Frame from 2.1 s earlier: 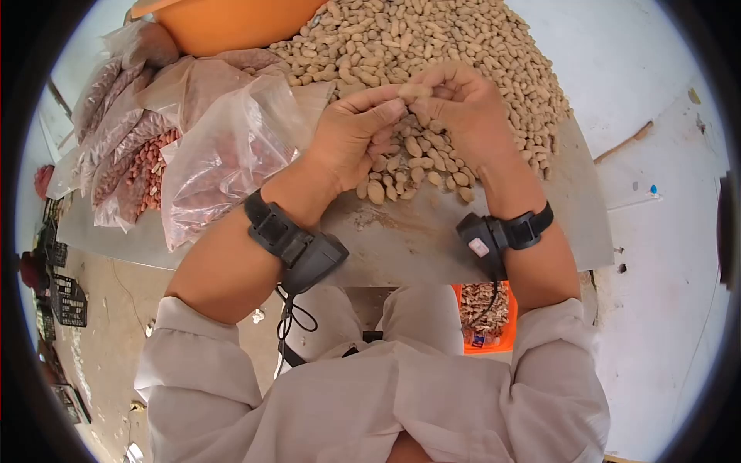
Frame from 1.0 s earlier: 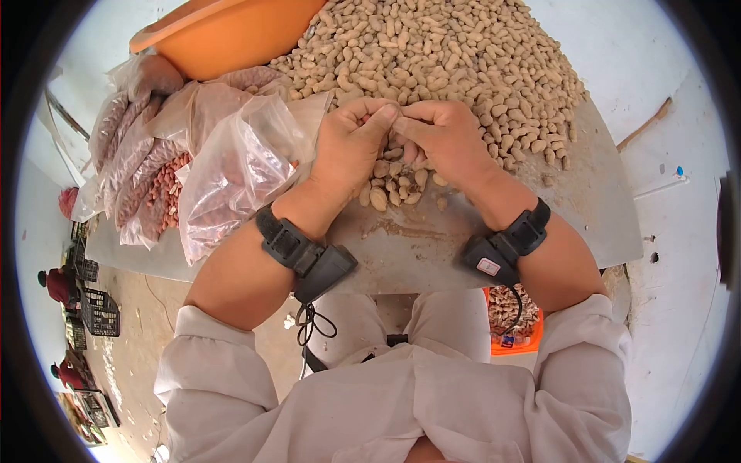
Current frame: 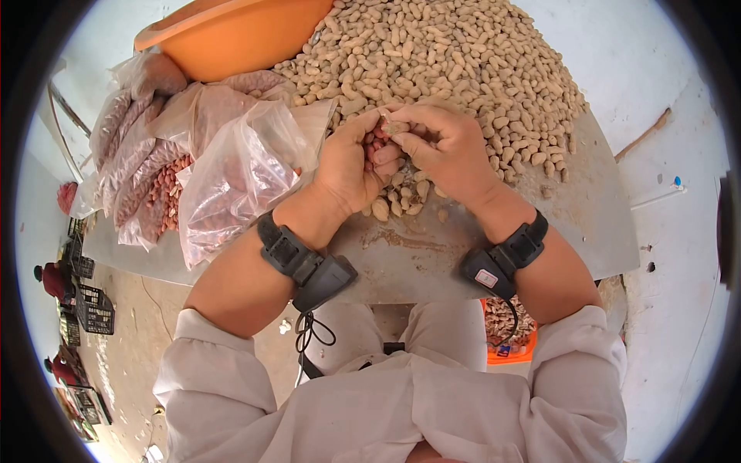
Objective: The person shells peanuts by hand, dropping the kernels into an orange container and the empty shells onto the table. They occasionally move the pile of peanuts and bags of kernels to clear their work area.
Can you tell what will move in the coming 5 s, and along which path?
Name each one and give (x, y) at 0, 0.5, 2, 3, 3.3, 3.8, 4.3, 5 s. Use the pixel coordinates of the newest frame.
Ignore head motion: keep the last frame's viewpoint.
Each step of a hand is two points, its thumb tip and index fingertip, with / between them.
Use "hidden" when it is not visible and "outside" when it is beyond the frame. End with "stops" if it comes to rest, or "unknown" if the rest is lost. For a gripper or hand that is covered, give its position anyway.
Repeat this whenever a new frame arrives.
peanut pod: hidden hidden (414, 119) (401, 129) (401, 122) (402, 112) (412, 110) (384, 129)
handful of red peanut kernels: (375, 140) (390, 144) hidden (372, 132) (374, 132) (376, 132) (379, 132) (374, 152)
handful of empty peanut shells: hidden hidden (447, 149) hidden hidden hidden hidden (420, 131)
left hand: (376, 113)/(390, 120) (391, 120)/(401, 128) (394, 120)/(402, 106) (395, 123)/(396, 125) (393, 119)/(399, 124) (393, 118)/(402, 122) (399, 123)/(409, 125) (375, 117)/(376, 131)
right hand: (404, 136)/(397, 116) (419, 118)/(412, 107) (423, 113)/(412, 127) (405, 137)/(411, 138) (406, 133)/(411, 143) (408, 118)/(402, 134) (423, 113)/(410, 125) (396, 138)/(391, 115)

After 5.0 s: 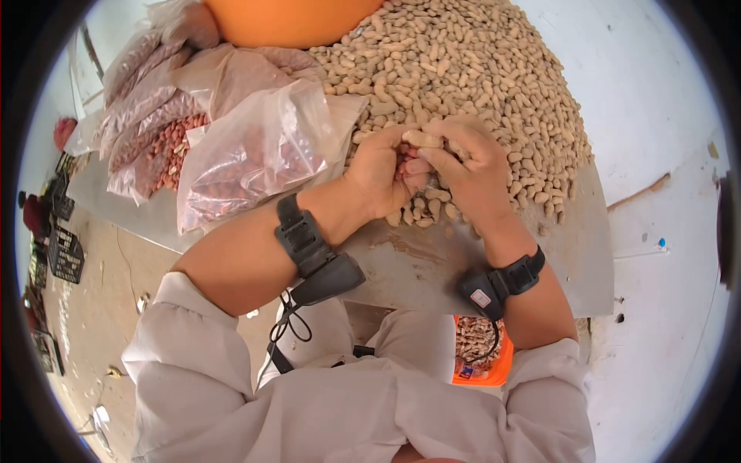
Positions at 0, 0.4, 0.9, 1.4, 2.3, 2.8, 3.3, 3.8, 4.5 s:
peanut pod: (421, 139) (420, 140) (438, 129) (436, 124) hidden hidden hidden hidden hidden
handful of empty peanut shells: (455, 149) (454, 150) (463, 143) (462, 143) (512, 168) (544, 357) (522, 363) (517, 360) hidden
left hand: (413, 126)/(413, 139) (414, 126)/(414, 138) (413, 128)/(417, 144) (421, 126)/(428, 137) (422, 120)/(438, 123) (430, 108)/(445, 108) (407, 82)/(427, 81) (388, 109)/(412, 111) (370, 134)/(391, 126)
right hand: (431, 150)/(432, 128) (430, 152)/(425, 133) (439, 142)/(438, 124) (440, 139)/(438, 121) (527, 176)/(520, 142) (547, 360)/(545, 354) (533, 357)/(526, 354) (523, 358)/(523, 350) (523, 353)/(523, 347)

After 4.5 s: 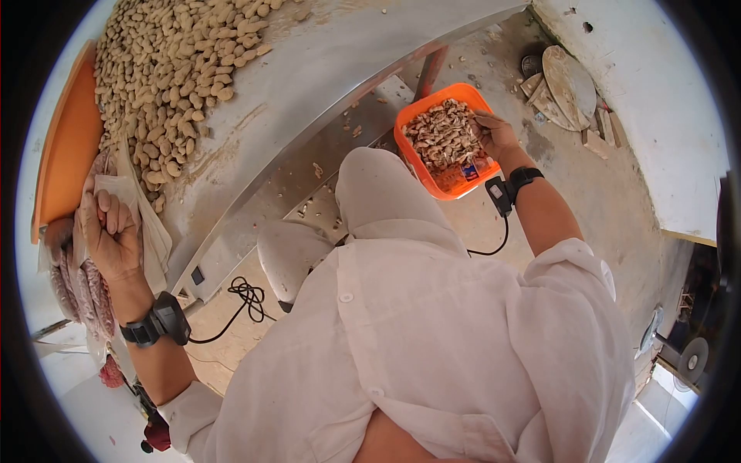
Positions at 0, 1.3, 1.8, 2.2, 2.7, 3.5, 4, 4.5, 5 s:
left hand: (88, 197)/(95, 173) (51, 194)/(57, 175) (110, 195)/(108, 192) (101, 199)/(97, 199) (154, 294)/(152, 281) (59, 191)/(65, 163) (70, 176)/(76, 151) (78, 162)/(88, 137) (85, 152)/(92, 133)
right hand: (479, 115)/(475, 109) (493, 119)/(492, 115) (476, 136)/(473, 134) (439, 88)/(430, 86) (85, 194)/(85, 186) (131, 160)/(124, 157) (155, 99)/(144, 101) (154, 109)/(144, 120) (162, 116)/(159, 113)

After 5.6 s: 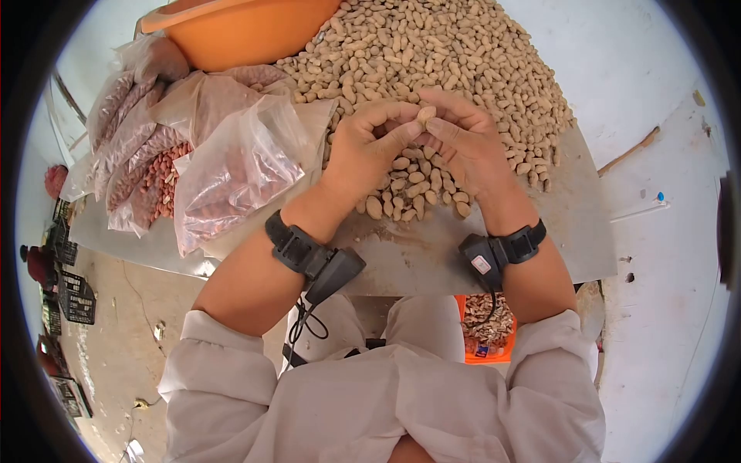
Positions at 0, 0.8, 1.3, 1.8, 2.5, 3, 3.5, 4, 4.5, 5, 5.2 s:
peanut pod: (426, 115) (415, 123) (414, 128) (415, 126) (436, 125) (434, 128) (437, 222) stops
peanut pod: hidden hidden hidden hidden hidden hidden hidden (436, 177) (430, 131) (424, 128) (423, 123)
left hand: (418, 125)/(425, 115) (414, 128)/(415, 115) (415, 131)/(420, 122) (413, 128)/(423, 122) (425, 137)/(435, 122) (425, 134)/(428, 119) (390, 112)/(400, 102) (394, 115)/(404, 105) (428, 143)/(428, 130) (421, 146)/(418, 144) (424, 144)/(420, 146)
right hand: (435, 118)/(422, 102) (437, 126)/(423, 118) (424, 138)/(415, 133) (427, 133)/(420, 137) (446, 121)/(433, 123) (449, 128)/(435, 122) (436, 204)/(428, 197) (447, 180)/(437, 169) (438, 136)/(430, 131) (432, 135)/(423, 134) (432, 133)/(421, 133)

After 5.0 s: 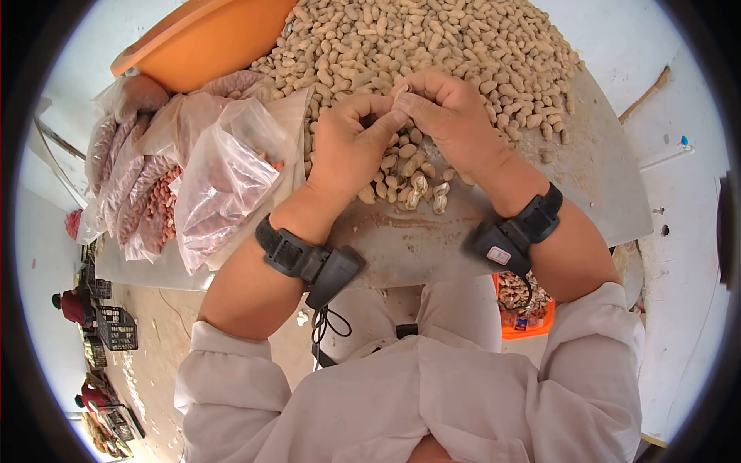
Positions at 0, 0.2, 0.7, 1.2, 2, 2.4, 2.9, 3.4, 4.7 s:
peanut pod: (399, 94) (396, 88) (395, 88) (415, 100) (365, 106) (368, 153) (387, 224) stops
peanut pod: hidden hidden hidden hidden (468, 176) (467, 176) (452, 163) (425, 129) (414, 103)
left hand: (399, 114)/(398, 113) (400, 111)/(398, 114) (391, 97)/(402, 106) (407, 110)/(409, 92) (344, 100)/(365, 87) (373, 108)/(405, 98) (429, 161)/(443, 160) (426, 143)/(436, 112) (400, 100)/(420, 106)
right hand: (404, 99)/(398, 100) (403, 96)/(396, 100) (414, 83)/(401, 92) (424, 84)/(413, 98) (467, 154)/(462, 145) (474, 171)/(480, 159) (464, 165)/(470, 160) (431, 126)/(417, 133) (415, 114)/(405, 89)

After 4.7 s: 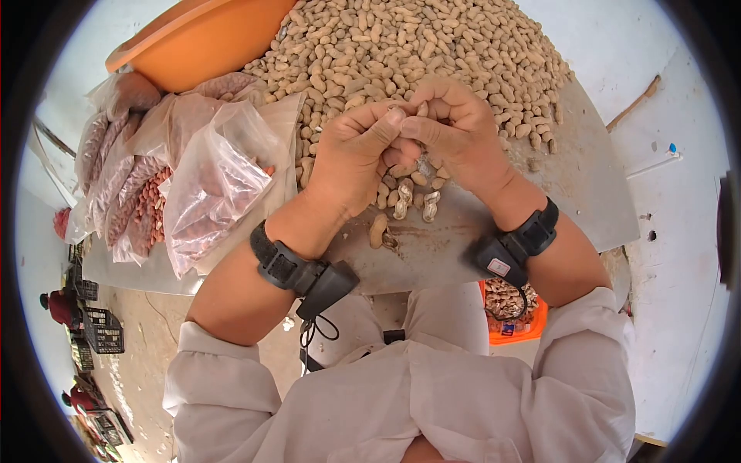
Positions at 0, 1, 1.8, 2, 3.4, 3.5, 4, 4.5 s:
peanut pod: (408, 112) (424, 167) hidden hidden hidden hidden hidden hidden
peanut pod: hidden (445, 173) (445, 173) (441, 173) (402, 126) (400, 126) (399, 120) (413, 123)
left hand: (395, 109)/(414, 115) (422, 184)/(433, 163) (418, 169)/(422, 160) (416, 166)/(420, 154) (406, 129)/(402, 135) (405, 130)/(399, 137) (406, 124)/(405, 126) (417, 131)/(420, 134)
right hand: (409, 123)/(400, 98) (441, 154)/(430, 152) (452, 169)/(449, 158) (451, 173)/(446, 164) (401, 141)/(385, 111) (399, 137)/(384, 111) (405, 124)/(386, 112) (418, 110)/(387, 102)

